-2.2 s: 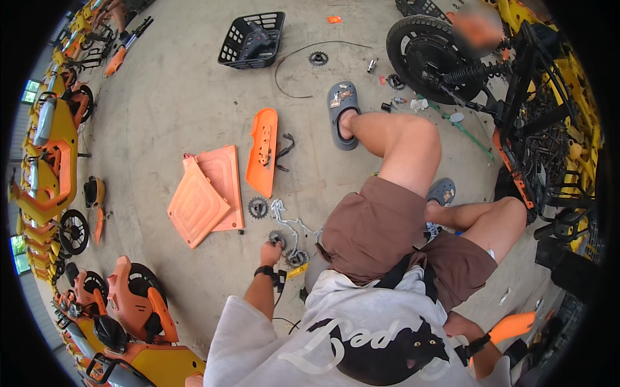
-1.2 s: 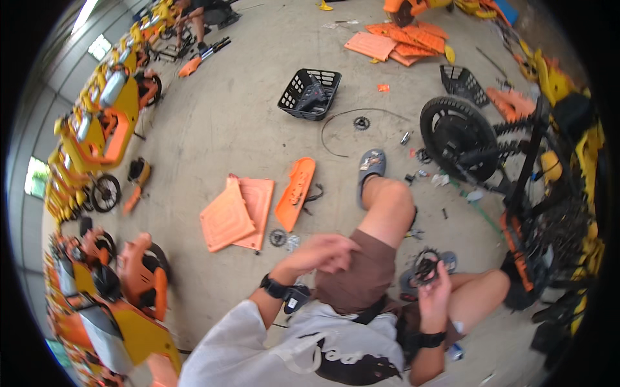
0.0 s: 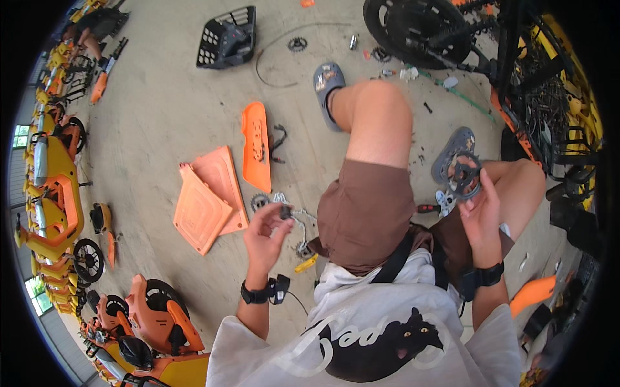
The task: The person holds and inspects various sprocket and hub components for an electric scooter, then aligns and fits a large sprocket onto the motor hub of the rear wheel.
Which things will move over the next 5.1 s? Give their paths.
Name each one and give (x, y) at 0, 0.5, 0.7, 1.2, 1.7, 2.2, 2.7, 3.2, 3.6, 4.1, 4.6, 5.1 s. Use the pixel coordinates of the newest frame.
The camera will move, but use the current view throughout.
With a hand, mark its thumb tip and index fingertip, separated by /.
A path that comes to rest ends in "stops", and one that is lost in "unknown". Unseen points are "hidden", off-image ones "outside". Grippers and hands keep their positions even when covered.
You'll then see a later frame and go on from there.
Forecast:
dark toothed sprocket: (463, 176) (465, 170) (467, 166) (471, 164) (472, 165) (472, 161) stops
small cylindrical metal hub: (286, 212) (448, 181) (456, 180) (461, 178) (461, 181) (450, 165) (449, 160) (461, 159) stops
left hand: (287, 222)/(277, 205) (454, 170)/(469, 175) (464, 166)/(476, 178) (481, 181)/(473, 165) (480, 190)/(475, 162) (456, 174)/(466, 153) (454, 170)/(464, 148) (467, 172)/(472, 150) (472, 169)/(472, 150) (463, 170)/(466, 151) (466, 171)/(478, 151) (470, 170)/(471, 152)
right hand: (484, 170)/(468, 161) (481, 177)/(468, 162) (481, 174)/(470, 157) (480, 181)/(475, 160) (475, 188)/(472, 158) (493, 171)/(468, 152) (478, 170)/(465, 152) (475, 170)/(465, 154) (473, 167)/(464, 158) (476, 170)/(464, 156) (482, 168)/(468, 156) (483, 167)/(467, 158)

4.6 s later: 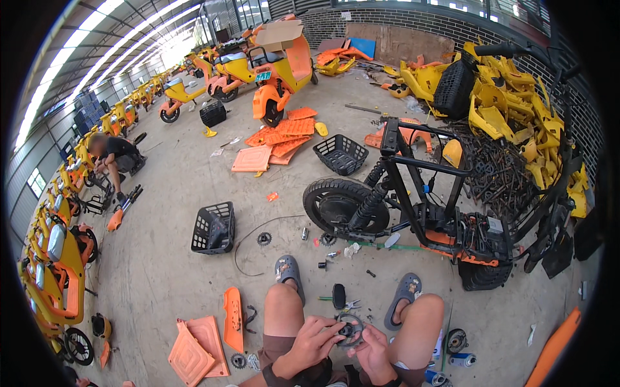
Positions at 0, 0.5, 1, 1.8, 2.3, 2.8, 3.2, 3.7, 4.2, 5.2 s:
left hand: (342, 338)/(344, 324) (347, 336)/(340, 325) (345, 333)/(339, 323) (343, 336)/(347, 322) (338, 338)/(350, 322) (336, 339)/(337, 326) (334, 340)/(333, 327) (332, 339)/(338, 326) (333, 339)/(338, 324) (337, 340)/(337, 310)
right hand: (367, 329)/(355, 323) (368, 328)/(356, 325) (370, 326)/(358, 326) (375, 326)/(361, 326) (374, 328)/(364, 334) (358, 337)/(348, 326) (351, 344)/(348, 328) (353, 343)/(349, 329) (355, 341)/(348, 328) (367, 329)/(352, 321)

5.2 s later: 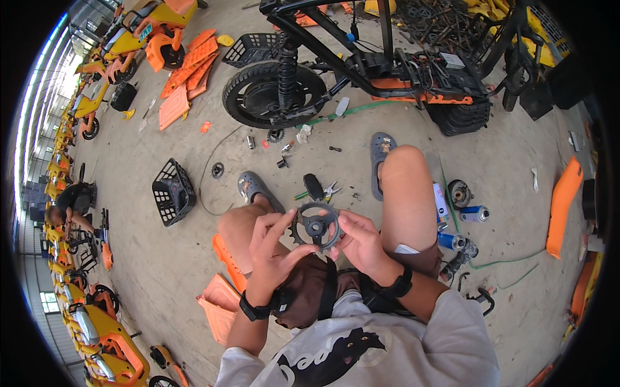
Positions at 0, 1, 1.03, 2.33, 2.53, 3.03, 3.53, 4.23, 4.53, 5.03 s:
dark toothed sprocket: (316, 226) (312, 231) (312, 231) (322, 265) (314, 254) (315, 234) (271, 168) (249, 99) (246, 109) (260, 122)
small cylindrical metal hub: (316, 227) (319, 234) (319, 234) (328, 265) (321, 256) (342, 224) (407, 195) (290, 60) (289, 92) (261, 115)
left hand: (314, 246)/(292, 211) (300, 246)/(299, 237) (300, 245)/(298, 237) (321, 304)/(321, 236) (313, 289)/(318, 229) (305, 246)/(314, 216) (243, 160)/(280, 152) (224, 100)/(254, 86) (220, 114)/(256, 96) (234, 117)/(269, 108)
right hand: (343, 217)/(322, 214) (318, 246)/(323, 225) (318, 246)/(323, 226) (328, 258)/(329, 246) (329, 253)/(327, 245) (352, 224)/(346, 214) (410, 202)/(403, 175) (290, 63)/(291, 52) (292, 91)/(291, 79) (270, 122)/(263, 105)

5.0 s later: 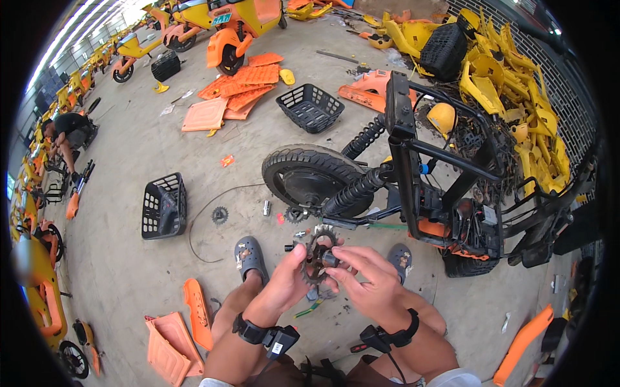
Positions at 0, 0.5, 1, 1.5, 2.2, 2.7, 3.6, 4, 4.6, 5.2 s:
dark toothed sprocket: (321, 259) (317, 255) (321, 251) (319, 250) (319, 250) (309, 252) (319, 242) (320, 242) (308, 254) (322, 246)
small cylindrical metal hub: (329, 258) (324, 252) (330, 249) (327, 249) (327, 251) (320, 249) (309, 245) (310, 247) stops
left hand: (297, 244)/(333, 240) (301, 228)/(331, 237) (309, 225)/(334, 243) (307, 225)/(335, 243) (307, 228)/(333, 243) (297, 227)/(326, 250) (318, 243)/(321, 231) (326, 258)/(315, 227) (290, 236)/(320, 246) (327, 257)/(321, 233)
right hand: (334, 270)/(337, 251) (331, 261)/(333, 245) (334, 259)/(334, 241) (331, 262)/(333, 244) (327, 263)/(331, 244) (326, 263)/(322, 248) (327, 249)/(320, 244) (324, 253)/(320, 248) (318, 267)/(322, 251) (332, 240)/(325, 250)

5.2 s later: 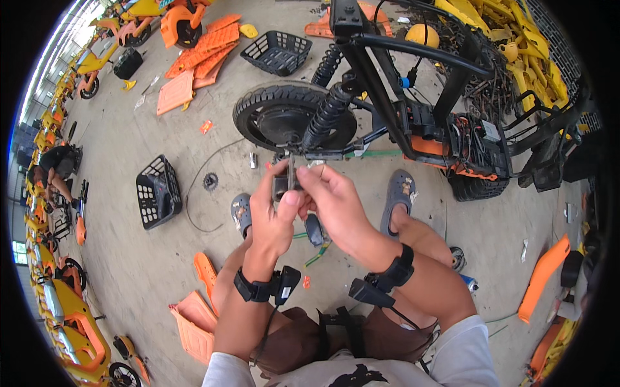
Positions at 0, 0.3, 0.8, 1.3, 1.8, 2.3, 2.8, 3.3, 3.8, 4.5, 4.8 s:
dark toothed sprocket: (292, 180) (292, 186) (290, 188) (285, 185) (288, 182) (295, 187) (286, 186) (298, 180) (312, 177) (278, 172) (270, 178)
small cylindrical metal hub: (281, 185) (288, 185) (300, 185) (291, 184) (277, 181) (284, 187) (294, 185) (292, 187) (311, 184) (270, 175) (274, 178)
left hand: (293, 189)/(292, 166) (279, 174)/(304, 168) (266, 160)/(309, 171) (262, 164)/(302, 168) (267, 178)/(292, 165) (289, 192)/(297, 168) (256, 176)/(295, 164) (326, 201)/(280, 146) (329, 199)/(276, 133) (307, 190)/(252, 139) (230, 162)/(275, 154)
right hand: (301, 171)/(298, 183) (299, 180)/(299, 172) (304, 193)/(304, 174) (295, 197)/(296, 178) (291, 189)/(297, 177) (304, 185)/(301, 189) (295, 196)/(300, 172) (316, 187)/(307, 164) (342, 146)/(309, 152) (351, 139)/(343, 156) (348, 160)/(347, 162)

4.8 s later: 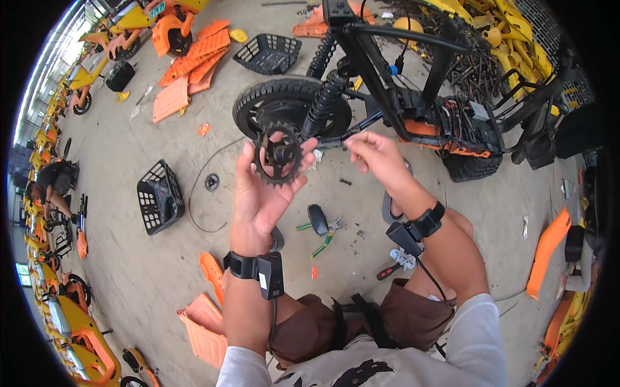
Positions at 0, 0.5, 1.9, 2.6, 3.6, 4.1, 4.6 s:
dark toothed sprocket: (279, 155) (270, 159) (212, 177) (270, 152) (356, 142) (467, 122) (452, 119)
small cylindrical metal hub: (283, 154) (273, 158) (215, 176) (273, 153) (356, 139) hidden hidden
short dark bolt: (346, 181) (346, 181) (343, 186) (330, 195) hidden hidden hidden
left hand: (242, 141)/(283, 133) (244, 142)/(278, 141) (181, 179)/(221, 161) (232, 139)/(286, 134) (296, 130)/(343, 136) (323, 148)/(343, 154) (309, 153)/(330, 158)
right hand: (349, 138)/(347, 142) (479, 179)/(469, 174) (342, 191)/(345, 188) (329, 188)/(310, 189) (383, 162)/(374, 177) (476, 137)/(468, 135) (451, 135)/(445, 135)

